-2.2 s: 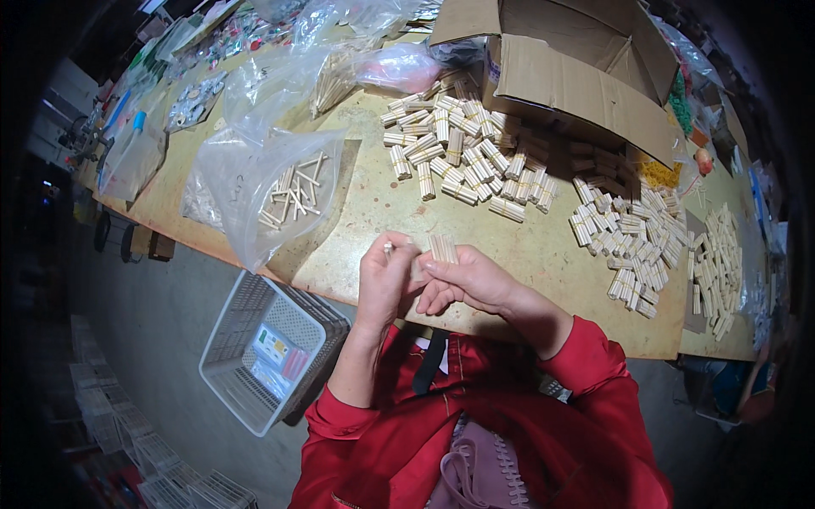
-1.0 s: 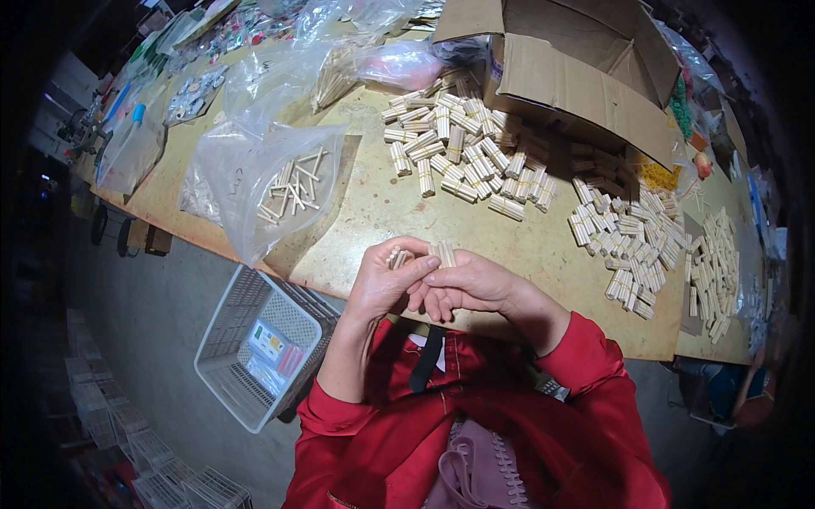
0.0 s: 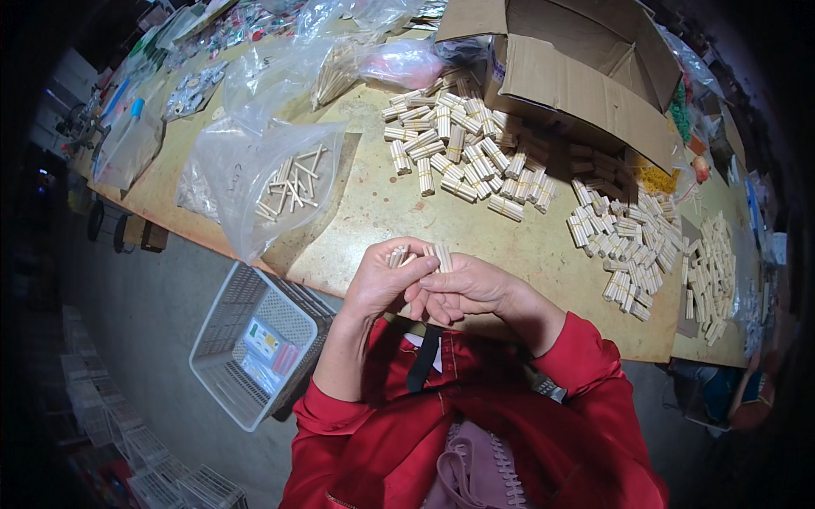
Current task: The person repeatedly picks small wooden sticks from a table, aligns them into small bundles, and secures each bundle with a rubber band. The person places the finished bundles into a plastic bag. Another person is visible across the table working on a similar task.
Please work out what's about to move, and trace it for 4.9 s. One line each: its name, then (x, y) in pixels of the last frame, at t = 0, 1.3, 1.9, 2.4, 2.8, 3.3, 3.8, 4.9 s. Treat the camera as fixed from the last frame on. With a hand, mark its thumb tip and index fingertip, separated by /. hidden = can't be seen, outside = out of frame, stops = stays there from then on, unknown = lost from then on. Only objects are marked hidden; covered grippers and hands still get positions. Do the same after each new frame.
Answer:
bundle of small wooden sticks: (438, 258) (353, 271) (447, 273) (473, 255) (462, 266) (448, 292) hidden hidden
left hand: (434, 256)/(433, 258) (375, 265)/(363, 257) (453, 293)/(450, 220) (457, 299)/(444, 228) (471, 303)/(468, 225) (469, 302)/(483, 256) (465, 305)/(480, 256) (459, 302)/(476, 249)
right hand: (424, 277)/(409, 294) (367, 264)/(374, 242) (435, 259)/(425, 267) (475, 231)/(455, 239) (442, 256)/(437, 264) (433, 284)/(428, 277) (430, 286)/(430, 286) (419, 265)/(432, 270)

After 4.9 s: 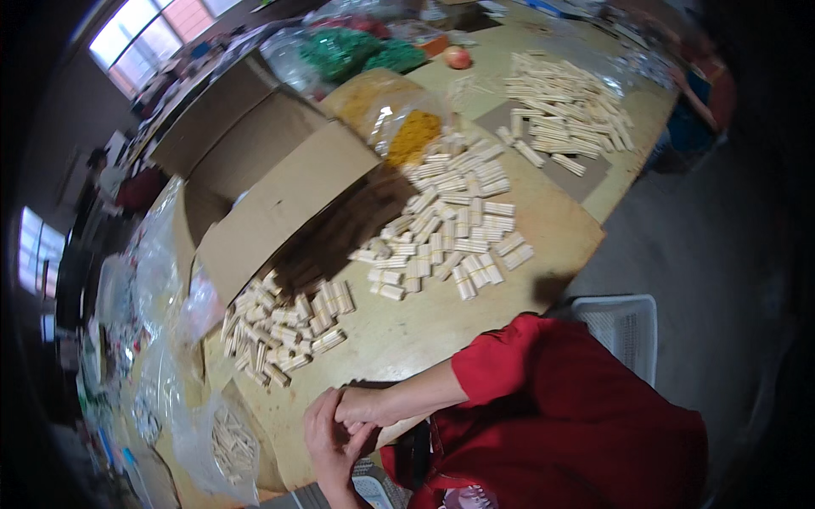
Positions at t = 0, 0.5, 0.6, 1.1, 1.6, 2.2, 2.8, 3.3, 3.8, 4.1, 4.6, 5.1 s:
left hand: (373, 422)/(336, 392) (365, 422)/(342, 394) (364, 419)/(342, 391) (365, 419)/(343, 391) (368, 423)/(339, 386) (399, 209)/(405, 201) (412, 156)/(411, 150) (399, 147)/(399, 147) (398, 154)/(398, 157) (397, 154)/(394, 159) (395, 158)/(392, 161) (398, 160)/(401, 161)
right hand: (333, 421)/(342, 417) (347, 420)/(335, 420) (342, 417)/(331, 415) (341, 417)/(337, 417) (339, 406)/(337, 406) (315, 426)/(325, 421) (352, 445)/(361, 440) (359, 447)/(367, 442) (364, 446)/(371, 441) stops

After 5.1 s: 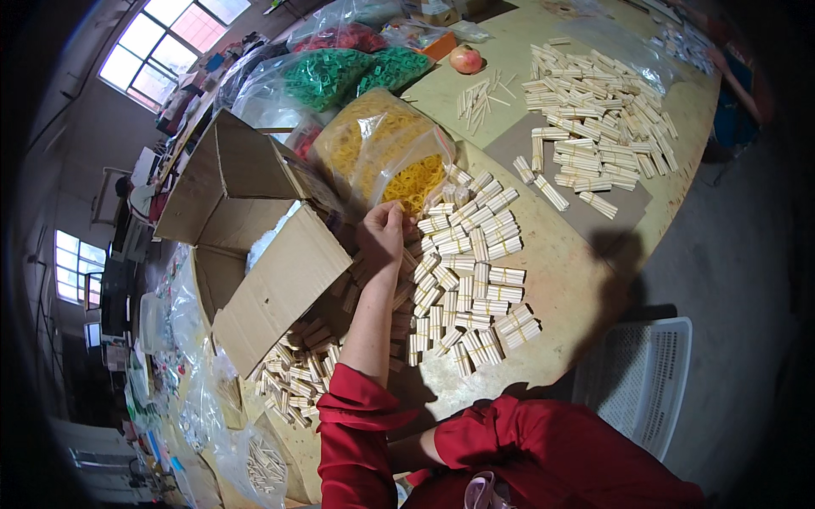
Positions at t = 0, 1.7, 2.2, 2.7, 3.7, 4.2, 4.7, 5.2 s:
bundle of small wooden sticks: hidden hidden hidden (330, 416) (345, 406) (352, 437) (351, 441) (350, 446)
yellow rubber band: hidden (400, 203) (413, 259) (302, 429) (338, 437) (352, 438) (351, 443) (349, 448)
left hand: (398, 205)/(403, 203) (393, 195)/(394, 191) (398, 268)/(401, 261) (296, 431)/(294, 426) (333, 465)/(338, 462) (343, 435)/(348, 436) (348, 453)/(348, 452) (335, 439)/(341, 437)
right hand: (376, 478)/(382, 473) (375, 475)/(378, 471) (356, 470)/(360, 466) (311, 433)/(309, 425) (341, 422)/(342, 418) (356, 438)/(326, 416) (366, 437)/(332, 415) (351, 452)/(318, 434)

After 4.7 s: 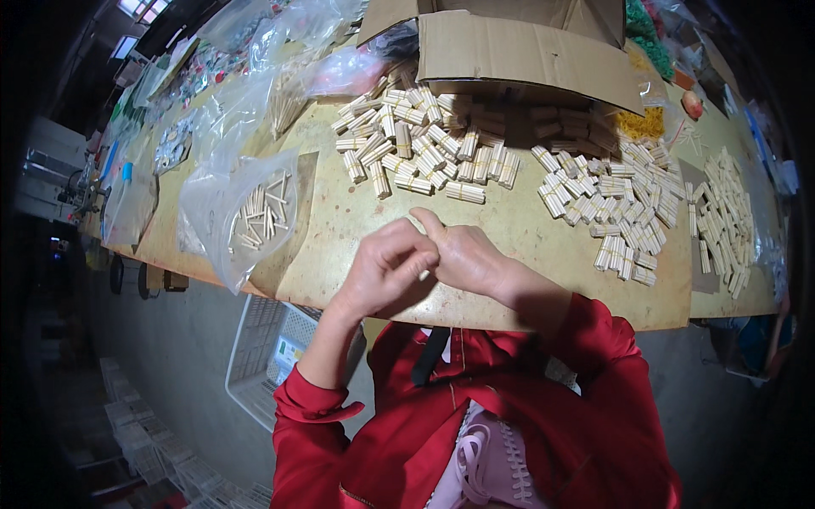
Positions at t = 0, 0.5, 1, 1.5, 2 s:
yellow rubber band: (428, 250) (426, 254) (424, 247) (426, 230) (422, 243)
left hand: (431, 257)/(428, 257) (421, 232)/(427, 235) (420, 224)/(422, 226) (419, 225)/(415, 216) (413, 253)/(411, 250)
right hand: (429, 259)/(418, 208) (416, 262)/(406, 212) (425, 251)/(418, 216) (424, 247)/(414, 238) (424, 245)/(421, 235)

